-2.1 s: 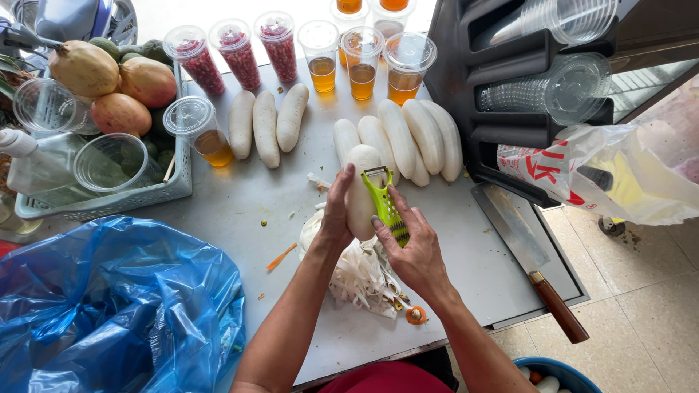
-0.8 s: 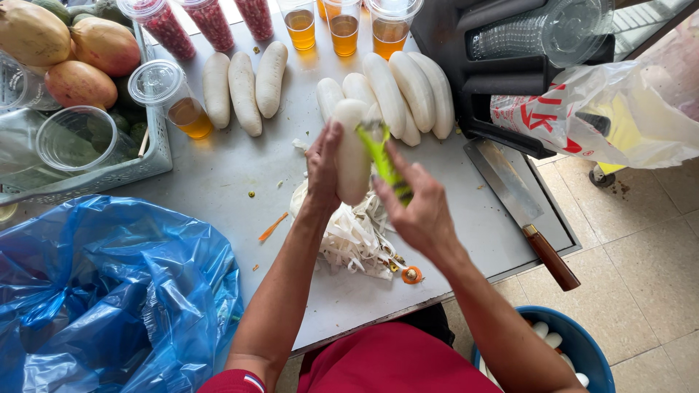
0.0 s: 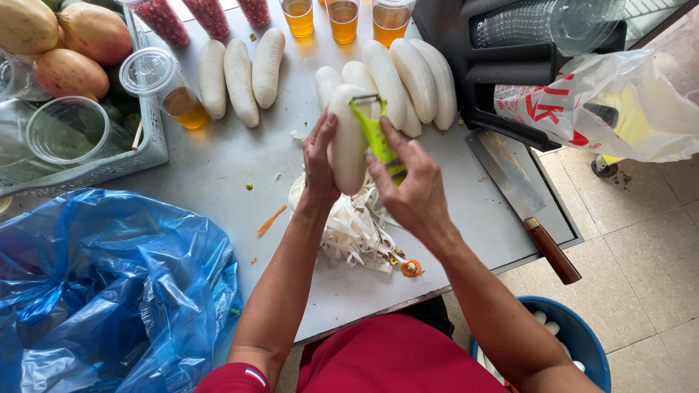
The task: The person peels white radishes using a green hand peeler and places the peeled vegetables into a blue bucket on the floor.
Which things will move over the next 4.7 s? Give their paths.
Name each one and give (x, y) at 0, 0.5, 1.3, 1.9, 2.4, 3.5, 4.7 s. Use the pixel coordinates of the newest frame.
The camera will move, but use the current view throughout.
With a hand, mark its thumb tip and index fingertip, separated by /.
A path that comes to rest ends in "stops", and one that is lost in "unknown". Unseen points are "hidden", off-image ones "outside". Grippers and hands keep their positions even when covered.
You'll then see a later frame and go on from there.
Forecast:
green hand peeler: (377, 134) (377, 151) (372, 186) (377, 130) (378, 157) (379, 143) (387, 129)
thick white radish: (348, 139) (341, 130) (318, 108) (346, 137) (337, 120) (343, 120) (352, 137)
left hand: (328, 117)/(342, 101) (320, 109)/(332, 89) (290, 89)/(323, 82) (327, 116)/(345, 98) (311, 97)/(336, 87) (319, 98)/(349, 90) (337, 118)/(354, 99)
right hand: (371, 163)/(386, 123) (371, 174)/(384, 130) (365, 207)/(377, 166) (368, 158)/(382, 115) (369, 180)/(384, 136) (370, 168)/(387, 123) (377, 154)/(394, 109)

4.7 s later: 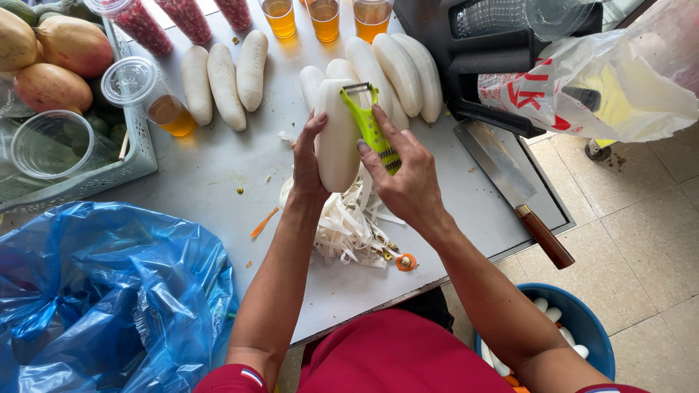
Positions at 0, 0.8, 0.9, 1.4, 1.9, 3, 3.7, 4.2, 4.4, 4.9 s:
green hand peeler: (370, 126) (370, 161) (370, 141) (367, 141) (372, 150) (374, 135) (358, 203) (384, 122) (385, 122) (369, 178)
thick white radish: (337, 135) (322, 120) (335, 130) (332, 131) (330, 121) (338, 125) (306, 96) (343, 135) (346, 137) (318, 117)
left hand: (320, 117)/(336, 97) (303, 100)/(330, 96) (317, 110)/(338, 101) (317, 112)/(331, 94) (312, 104)/(330, 91) (319, 107)/(341, 92) (283, 80)/(307, 77) (330, 118)/(351, 96) (335, 121)/(349, 96) (297, 99)/(324, 87)
right hand: (362, 151)/(376, 104) (362, 183)/(375, 139) (364, 164)/(376, 118) (365, 168)/(375, 127) (366, 172)/(377, 129) (366, 158)/(380, 112) (351, 223)/(359, 182) (375, 149)/(388, 101) (376, 147)/(388, 99) (365, 203)/(371, 158)

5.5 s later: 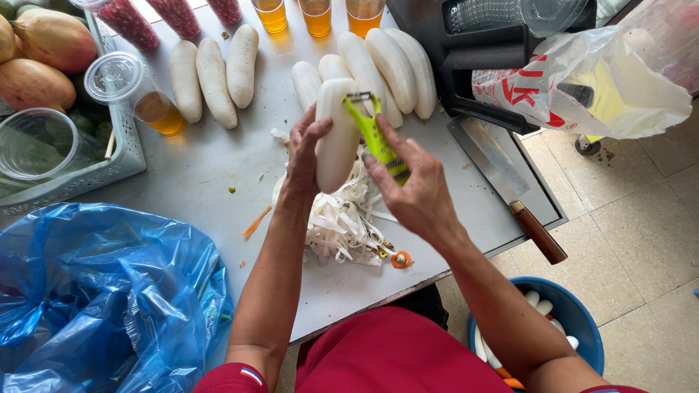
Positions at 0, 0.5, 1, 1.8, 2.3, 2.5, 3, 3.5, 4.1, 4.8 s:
green hand peeler: (375, 135) (367, 152) (374, 122) (372, 122) (358, 176) (355, 200) (374, 121) (352, 207) (372, 121) (364, 164)
thick white radish: (336, 134) (321, 118) (338, 137) (339, 134) (318, 114) (297, 100) (339, 137) (303, 102) (336, 136) (313, 117)
left hand: (325, 119)/(339, 95) (299, 99)/(325, 86) (322, 121)/(341, 97) (322, 117)/(342, 96) (298, 97)/(318, 83) (267, 82)/(301, 73) (318, 115)/(343, 98) (271, 83)/(303, 70) (316, 112)/(341, 101) (282, 93)/(318, 81)
right hand: (369, 165)/(379, 119) (361, 175)/(375, 130) (366, 146)/(376, 99) (361, 146)/(376, 101) (353, 201)/(362, 155) (350, 222)/(358, 177) (364, 142)/(378, 97) (347, 226)/(354, 182) (362, 141)/(376, 97) (359, 189)/(369, 143)

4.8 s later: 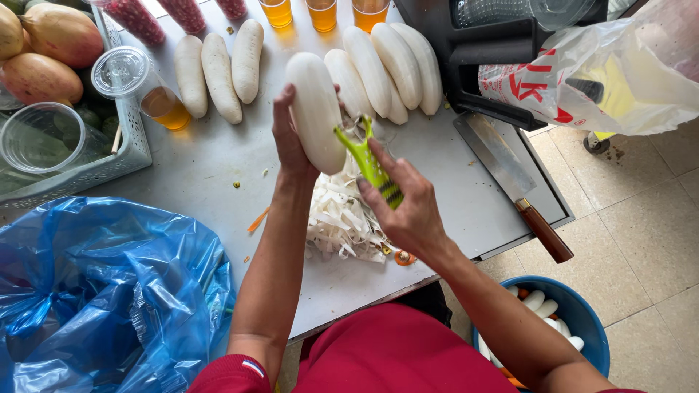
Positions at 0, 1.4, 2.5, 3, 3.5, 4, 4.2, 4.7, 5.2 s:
green hand peeler: (368, 162) (424, 163) (328, 122) stops
thick white radish: (317, 112) (335, 73) (315, 89) (307, 93) (223, 129) (280, 153) (331, 163) (342, 138) (359, 146)
bunch of peeled white radishes: (348, 85) (348, 85) (347, 82) (342, 77) (284, 89) (335, 131) (368, 159) (373, 148) (390, 154)
left hand: (287, 88)/(322, 77) (355, 72)/(303, 40) (325, 73)/(273, 69) (286, 68)/(308, 71) (183, 106)/(234, 88) (250, 136)/(294, 127) (312, 148)/(344, 150) (340, 121)/(330, 125) (342, 163)/(345, 154)
right hand: (363, 186)/(373, 139) (401, 189)/(414, 154) (346, 86)/(370, 74) (339, 73)/(341, 62) (354, 84)/(320, 76) (378, 142)/(355, 132) (390, 163)/(377, 154) (382, 135)/(370, 135) (374, 158)/(371, 146)

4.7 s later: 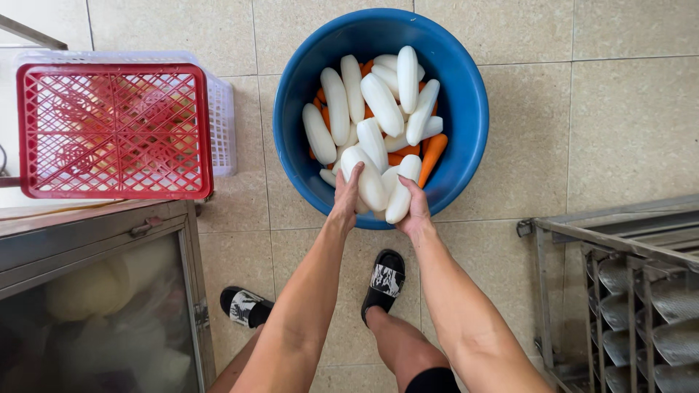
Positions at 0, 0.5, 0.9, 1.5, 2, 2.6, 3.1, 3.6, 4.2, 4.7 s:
thick white radish: (364, 178) (380, 186) hidden hidden hidden hidden hidden hidden hidden hidden
bunch of peeled white radishes: (394, 189) (411, 195) hidden hidden hidden hidden hidden hidden hidden hidden
bunch of three long peeled white radishes: (440, 124) (440, 124) (440, 124) (440, 124) (380, 138) (386, 112) (306, 201) (397, 207) (402, 154) (402, 154)
left hand: (364, 164)/(351, 164) (364, 204)/(365, 193) (396, 223)/(405, 212) (366, 136)/(362, 130) (382, 128)/(349, 136) (388, 126)/(366, 121) (322, 217)/(291, 207) (388, 207)/(371, 198) (411, 183)/(404, 171) (379, 218)/(381, 215)
right hand: (403, 176)/(389, 174) (396, 199)/(391, 185) (433, 219)/(424, 199) (415, 161)/(420, 146) (400, 140)/(400, 145) (422, 121)/(398, 118) (366, 224)/(335, 208) (413, 216)/(396, 208) (414, 163)/(409, 173) (380, 212)/(371, 199)

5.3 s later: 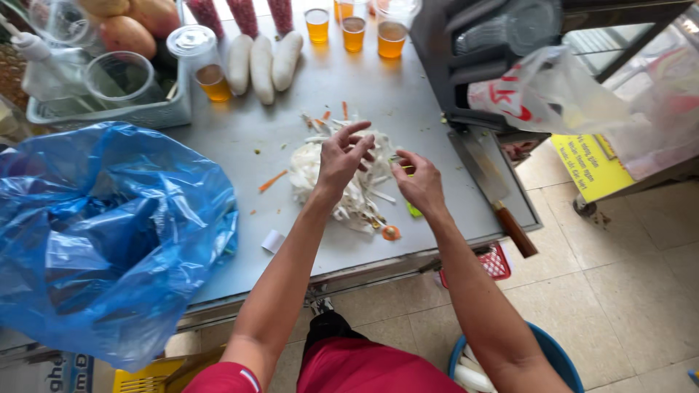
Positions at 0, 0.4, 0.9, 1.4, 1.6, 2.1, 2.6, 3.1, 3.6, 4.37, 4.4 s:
green hand peeler: (408, 191) (444, 208) (416, 169) (353, 170) (362, 181) (361, 165) (332, 228) (343, 169) (327, 210) (344, 151) (344, 151)
slender white radish: (286, 60) (301, 87) (293, 63) (308, 144) (332, 171) (332, 187) (294, 150) (313, 170) (298, 147) (317, 173) (317, 173)
left hand: (368, 137)/(367, 123) (305, 85)/(286, 75) (299, 84)/(274, 41) (287, 124)/(313, 120) (316, 151)/(323, 128) (320, 164)/(319, 138) (275, 131)/(286, 110) (302, 146)/(313, 120) (286, 126)/(286, 101) (308, 148)/(325, 129) (309, 149)/(326, 129)
right hand: (395, 166)/(399, 152) (437, 225)/(462, 196) (415, 171)/(417, 157) (345, 191)/(359, 150) (357, 200)/(369, 157) (348, 183)/(368, 143) (326, 250)/(340, 204) (333, 189)/(355, 142) (323, 233)/(335, 188) (335, 173)/(356, 125) (335, 173)/(356, 125)

